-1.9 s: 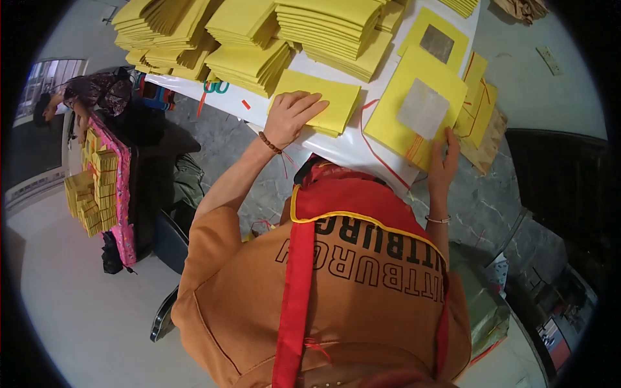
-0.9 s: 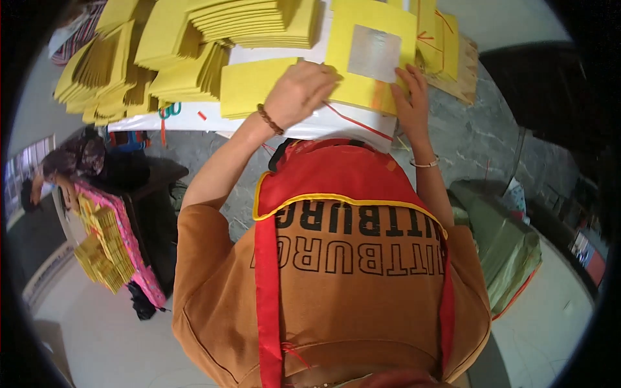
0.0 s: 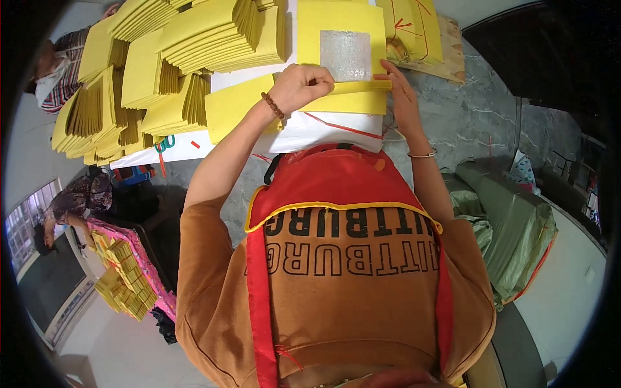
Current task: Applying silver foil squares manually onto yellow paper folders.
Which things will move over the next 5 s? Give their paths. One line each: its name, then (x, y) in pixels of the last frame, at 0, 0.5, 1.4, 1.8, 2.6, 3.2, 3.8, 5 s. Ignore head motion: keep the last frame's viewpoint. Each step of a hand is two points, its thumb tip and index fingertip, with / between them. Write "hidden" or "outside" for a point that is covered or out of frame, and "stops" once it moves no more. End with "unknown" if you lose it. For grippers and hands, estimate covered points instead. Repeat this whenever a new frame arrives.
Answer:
yellow paper with silver foil: (342, 52) (341, 52) (343, 86) (348, 67) (340, 59) (344, 57) (342, 57) (251, 108)
left hand: (329, 86)/(326, 88) (327, 86)/(325, 89) (300, 98)/(323, 88) (311, 72)/(304, 76) (310, 59)/(296, 50) (348, 82)/(352, 54) (342, 89)/(354, 63) (265, 134)/(259, 106)
right hand: (392, 76)/(382, 64) (409, 74)/(377, 73) (379, 102)/(374, 86) (372, 87)/(369, 77) (371, 72)/(375, 55) (369, 84)/(382, 61) (377, 91)/(376, 71) (388, 79)/(387, 70)

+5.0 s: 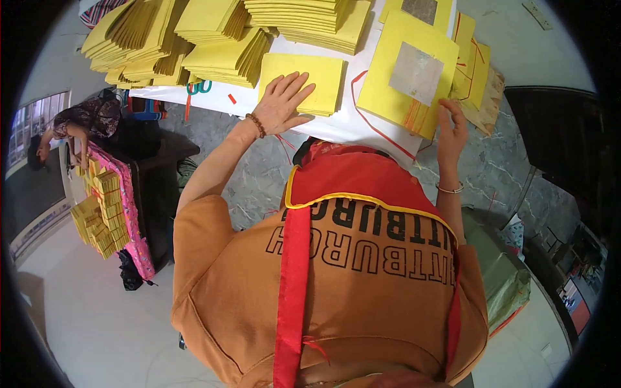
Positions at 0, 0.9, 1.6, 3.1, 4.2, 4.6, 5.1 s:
left hand: (307, 114)/(313, 84) (391, 107)/(391, 102) (391, 98)/(387, 97) (381, 52)/(365, 57) (409, 85)/(420, 63) (406, 89)/(416, 65) (403, 92)/(421, 75)
right hand: (441, 109)/(443, 101) (434, 110)/(426, 106) (429, 115)/(427, 107) (431, 87)/(443, 75) (429, 86)/(441, 76) (395, 117)/(413, 94) (450, 101)/(446, 87)

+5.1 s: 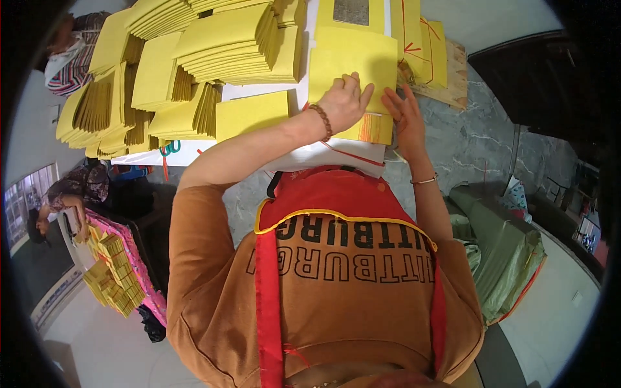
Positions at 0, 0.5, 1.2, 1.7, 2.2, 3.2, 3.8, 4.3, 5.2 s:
yellow paper with silver foil: (353, 81) (268, 109) (260, 120) (248, 115) stops
yellow paper with silver foil: hidden (358, 85) (358, 85) (355, 83) (356, 83) (356, 82) (357, 79) (355, 106) (350, 88)
left hand: (355, 104)/(367, 82) (262, 125)/(274, 98) (270, 152)/(264, 118) (341, 133)/(343, 115) (351, 121)/(348, 116) (347, 117)/(346, 115) (329, 122)/(339, 99) (313, 116)/(330, 109) (321, 81)/(311, 89)
right hand: (402, 99)/(397, 85) (428, 97)/(417, 83) (395, 105)/(391, 95) (386, 108)/(384, 97) (404, 100)/(388, 95) (409, 101)/(389, 94) (382, 112)/(383, 107) (382, 132)/(380, 121) (377, 95)/(381, 85)

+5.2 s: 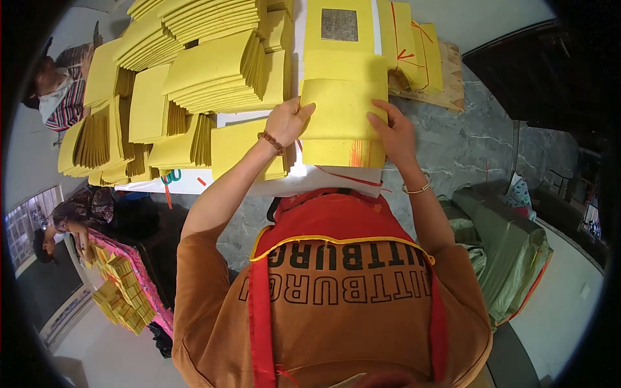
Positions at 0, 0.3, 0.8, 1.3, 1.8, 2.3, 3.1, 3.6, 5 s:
yellow paper with silver foil: (342, 110) (343, 110) (343, 110) (342, 109) (343, 106) (261, 136) (249, 147) (240, 146) (240, 146)
left hand: (312, 106)/(303, 113) (314, 106)/(307, 111) (349, 127)/(347, 100) (347, 132)/(351, 104) (341, 135)/(352, 111) (246, 154)/(257, 129) (240, 169)/(247, 139) (334, 156)/(335, 143) (331, 137)/(331, 136)
right hand: (369, 115)/(372, 104) (370, 117)/(373, 105) (368, 115)/(373, 104) (346, 156)/(355, 125) (364, 141)/(367, 114) (415, 124)/(418, 107) (371, 131)/(376, 110) (369, 130)/(372, 109) (371, 142)/(369, 125)

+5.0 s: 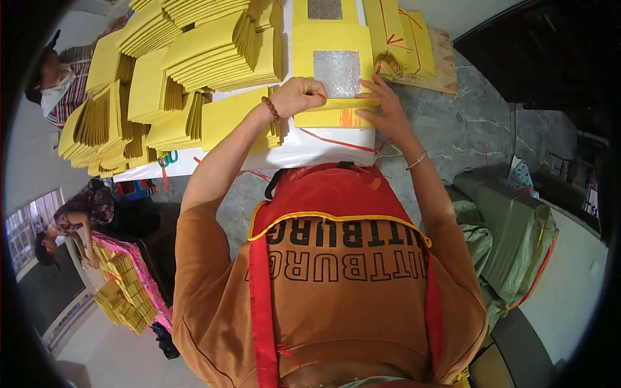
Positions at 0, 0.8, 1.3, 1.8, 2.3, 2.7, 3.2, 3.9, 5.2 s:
yellow paper with silver foil: (334, 74) (344, 92) (336, 78) (336, 77) (336, 78) (335, 76) (274, 97) (243, 118) (233, 116)
yellow paper with silver foil: hidden hidden hidden hidden hidden hidden (326, 84) (326, 84) (338, 75)
left hand: (323, 104)/(323, 104) (308, 106)/(306, 99) (307, 76)/(296, 87) (344, 85)/(342, 61) (342, 95)/(340, 69) (339, 106)/(345, 80) (268, 111)/(278, 81) (241, 145)/(245, 113) (334, 113)/(331, 109)
right hand: (362, 109)/(360, 92) (367, 117)/(363, 107) (363, 89)/(371, 69) (362, 88)/(370, 71) (342, 130)/(350, 100) (346, 126)/(352, 96) (413, 82)/(402, 72) (368, 101)/(365, 89) (369, 96)/(363, 94)

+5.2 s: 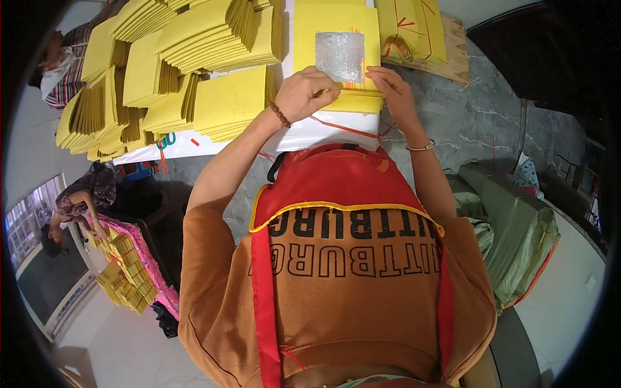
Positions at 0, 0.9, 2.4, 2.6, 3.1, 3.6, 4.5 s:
yellow paper with silver foil: (337, 56) (337, 51) (332, 44) (333, 42) (333, 42) (334, 49) (207, 96)
left hand: (335, 95)/(332, 91) (309, 84)/(320, 61) (307, 55)/(299, 38) (334, 55)/(331, 30) (352, 80)/(354, 49) (351, 85)/(354, 49) (250, 90)/(252, 57)
right hand: (374, 78)/(367, 76) (370, 85)/(369, 72) (365, 75)/(371, 58) (364, 75)/(371, 57) (348, 89)/(354, 57) (362, 80)/(359, 65) (360, 83)/(354, 73)

